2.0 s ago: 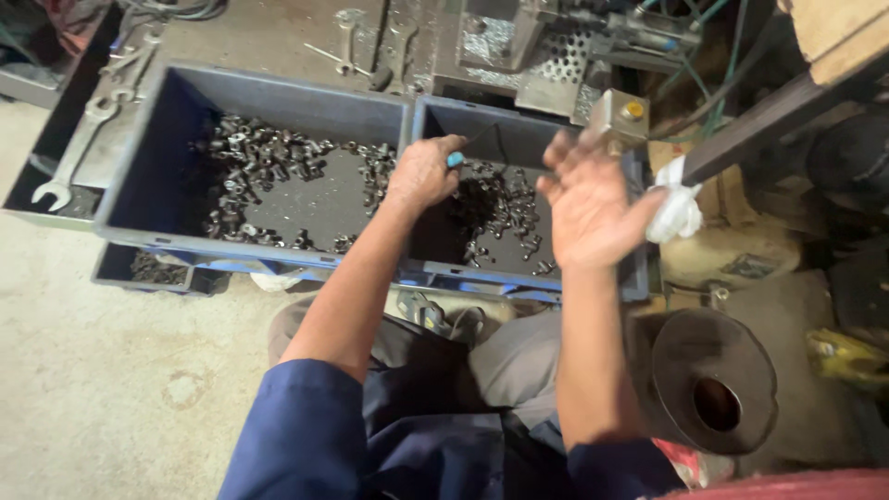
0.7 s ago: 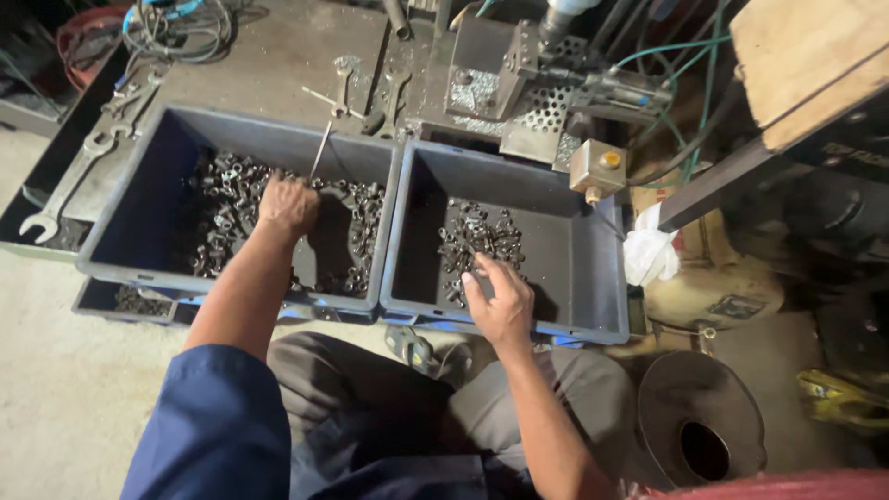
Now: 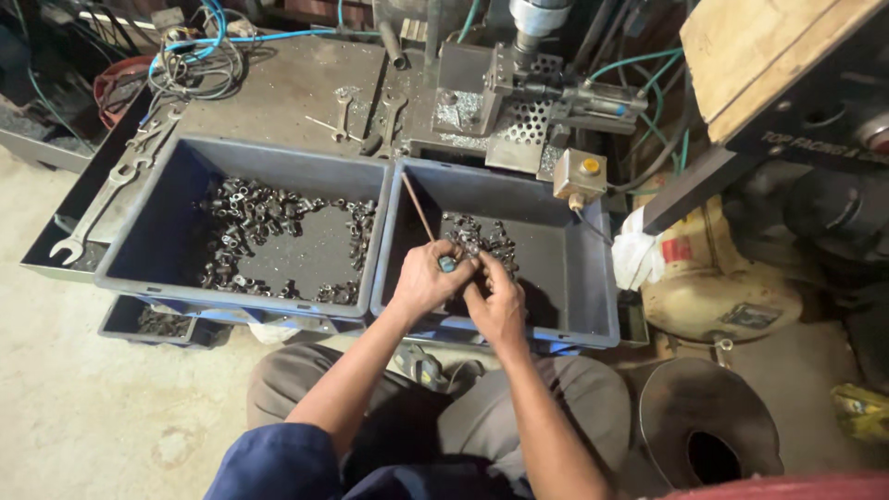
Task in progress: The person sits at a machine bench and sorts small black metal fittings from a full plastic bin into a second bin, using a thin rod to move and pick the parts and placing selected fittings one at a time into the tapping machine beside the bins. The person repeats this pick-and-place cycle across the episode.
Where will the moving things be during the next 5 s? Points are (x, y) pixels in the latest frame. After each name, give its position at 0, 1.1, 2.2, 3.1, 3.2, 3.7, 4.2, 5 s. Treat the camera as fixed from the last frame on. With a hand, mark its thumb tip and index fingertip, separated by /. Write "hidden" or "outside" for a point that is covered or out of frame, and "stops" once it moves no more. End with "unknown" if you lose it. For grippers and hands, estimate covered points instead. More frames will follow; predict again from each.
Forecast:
thin rod with blue handle: (428, 229) (444, 228) (468, 163) (452, 207) (451, 208) (451, 207) (449, 205) (342, 167)
small black metal fitting: (469, 260) (484, 262) (492, 258) (529, 102) (529, 98) (524, 79) stops
left hand: (472, 263)/(457, 259) (452, 270)/(439, 208) (451, 175)/(454, 166) (436, 225)/(440, 207) (438, 225)/(441, 207) (435, 222)/(441, 205) (437, 222)/(439, 203) (335, 194)/(343, 180)
right hand: (468, 280)/(481, 249) (473, 266)/(475, 254) (477, 269)/(483, 246) (546, 98)/(549, 102) (546, 92)/(548, 94) (533, 123)/(544, 105) (579, 175)/(600, 151) (484, 282)/(500, 255)

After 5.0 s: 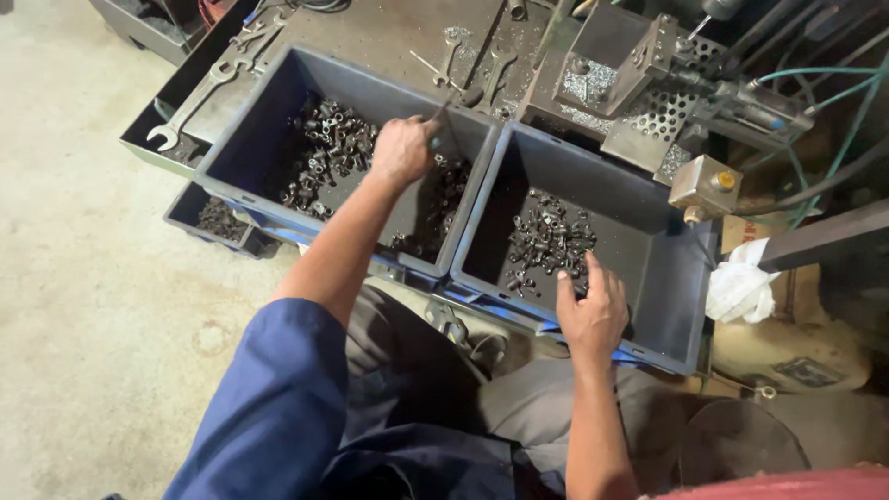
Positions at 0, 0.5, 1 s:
thin rod with blue handle: (440, 117) (405, 118) (398, 111)
left hand: (427, 144)/(437, 130) (401, 153)/(397, 155) (421, 155)/(415, 147)

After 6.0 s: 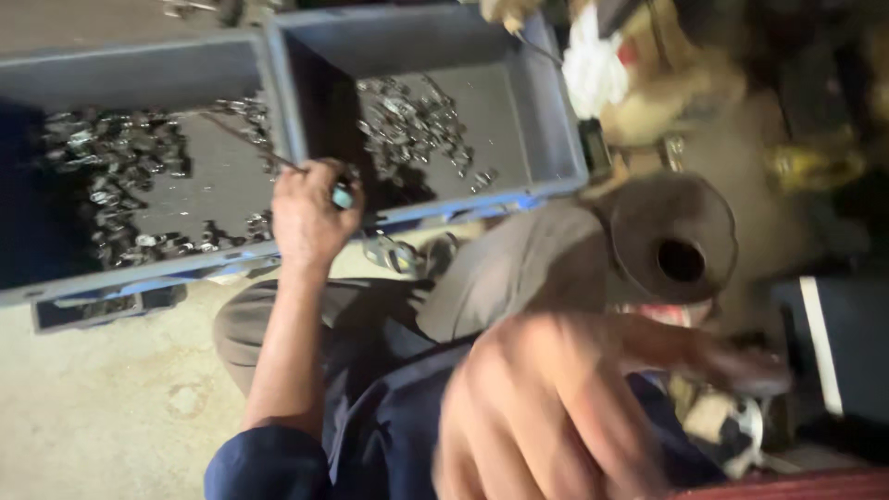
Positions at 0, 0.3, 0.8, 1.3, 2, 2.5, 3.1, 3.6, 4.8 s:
thin rod with blue handle: (282, 161) (288, 151) (358, 117) (385, 102) outside outside (352, 70) (361, 64) (346, 47)
small black metal fitting: (349, 175) (347, 169) (432, 143) (449, 135) (435, 155) (444, 147) (436, 124) outside outside
left hand: (352, 184)/(338, 171) (356, 182)/(343, 166) (427, 146)/(414, 137) (443, 149)/(429, 127) outside outside (346, 94)/(343, 69) (349, 90)/(349, 67) (348, 79)/(341, 49)

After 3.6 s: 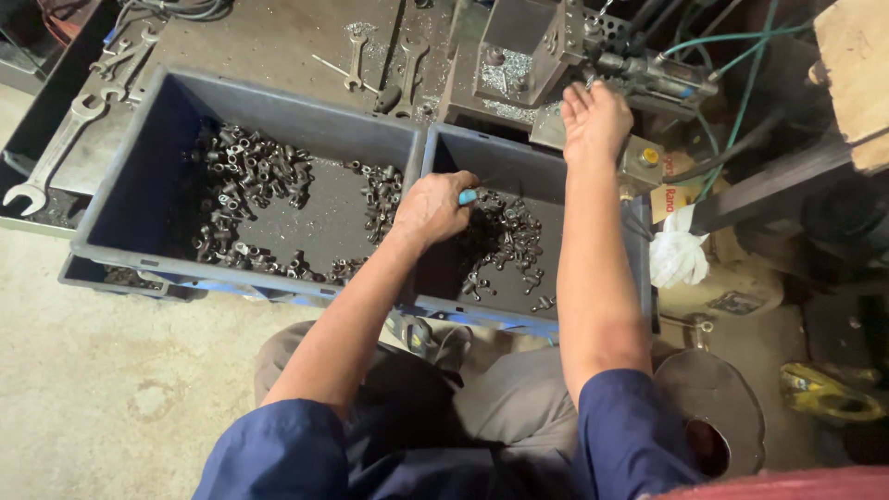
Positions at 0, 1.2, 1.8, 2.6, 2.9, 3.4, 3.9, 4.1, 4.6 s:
thin rod with blue handle: (485, 185) (479, 169) (349, 137) (254, 120) (249, 119) (258, 118) (432, 194) (494, 213) (495, 223)
small black metal fitting: (588, 78) (596, 55) stops
left hand: (468, 200)/(474, 183) (470, 192)/(473, 168) (342, 157)/(351, 133) (270, 165)/(267, 171) (268, 171)/(265, 172) (272, 173)/(271, 175) (453, 220)/(445, 209) (521, 263)/(513, 252) (523, 271)/(518, 255)
right hand: (598, 79)/(596, 77) (602, 182)/(644, 143) (511, 272)/(530, 244) (506, 277)/(520, 253) (505, 280)/(519, 255) (519, 276)/(571, 242) (513, 280)/(543, 245) (518, 282)/(537, 247) (519, 278)/(524, 256)

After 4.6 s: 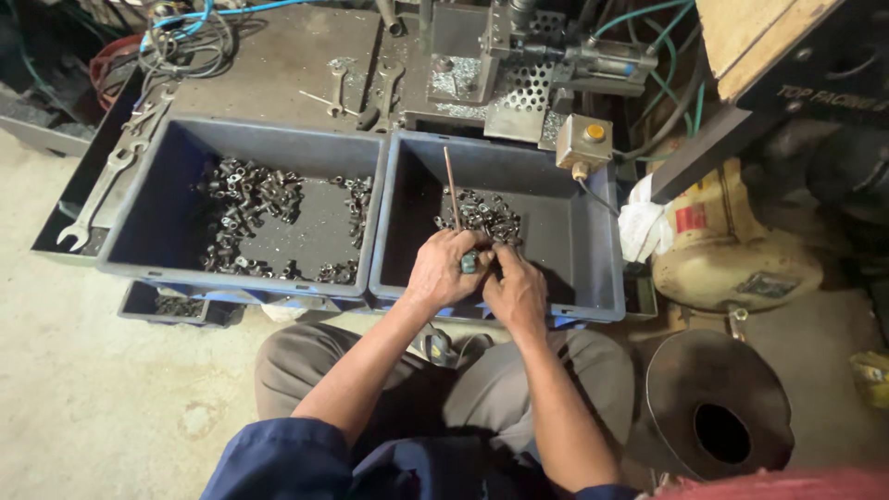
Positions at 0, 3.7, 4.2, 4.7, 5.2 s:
thin rod with blue handle: (456, 214) (396, 219) stops
small black metal fitting: (489, 254) hidden hidden hidden (536, 252)
left hand: (488, 256)/(482, 242) (418, 259)/(417, 244) stops
right hand: (493, 266)/(494, 245) outside unknown

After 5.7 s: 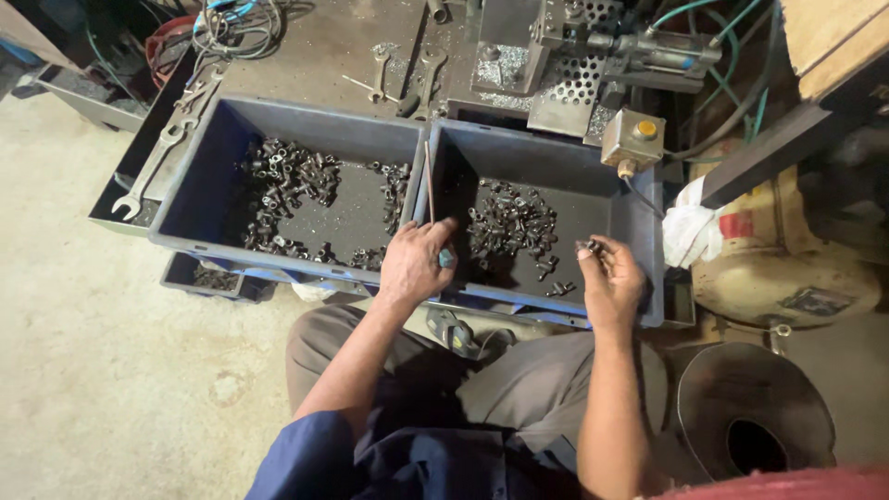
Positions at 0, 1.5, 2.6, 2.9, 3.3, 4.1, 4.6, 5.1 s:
thin rod with blue handle: (432, 210) (409, 145) (542, 54) (561, 58) (516, 124) (491, 168) stops
small black metal fitting: (593, 249) (601, 246) (592, 237) (586, 239) (592, 246) (577, 86) (588, 44) (585, 38)
left hand: (448, 252)/(450, 217) (384, 171)/(395, 139) (537, 66)/(538, 52) (538, 57)/(531, 61) (499, 144)/(501, 125) (478, 186)/(480, 170) (477, 185)/(480, 167) (477, 182)/(480, 163)
right hand: (584, 253)/(593, 241) (593, 248)/(604, 232) (589, 250)/(600, 236) (584, 251)/(592, 241) (589, 250)/(593, 245) (594, 91)/(598, 92) (597, 38)/(602, 39) (632, 133)/(647, 109)

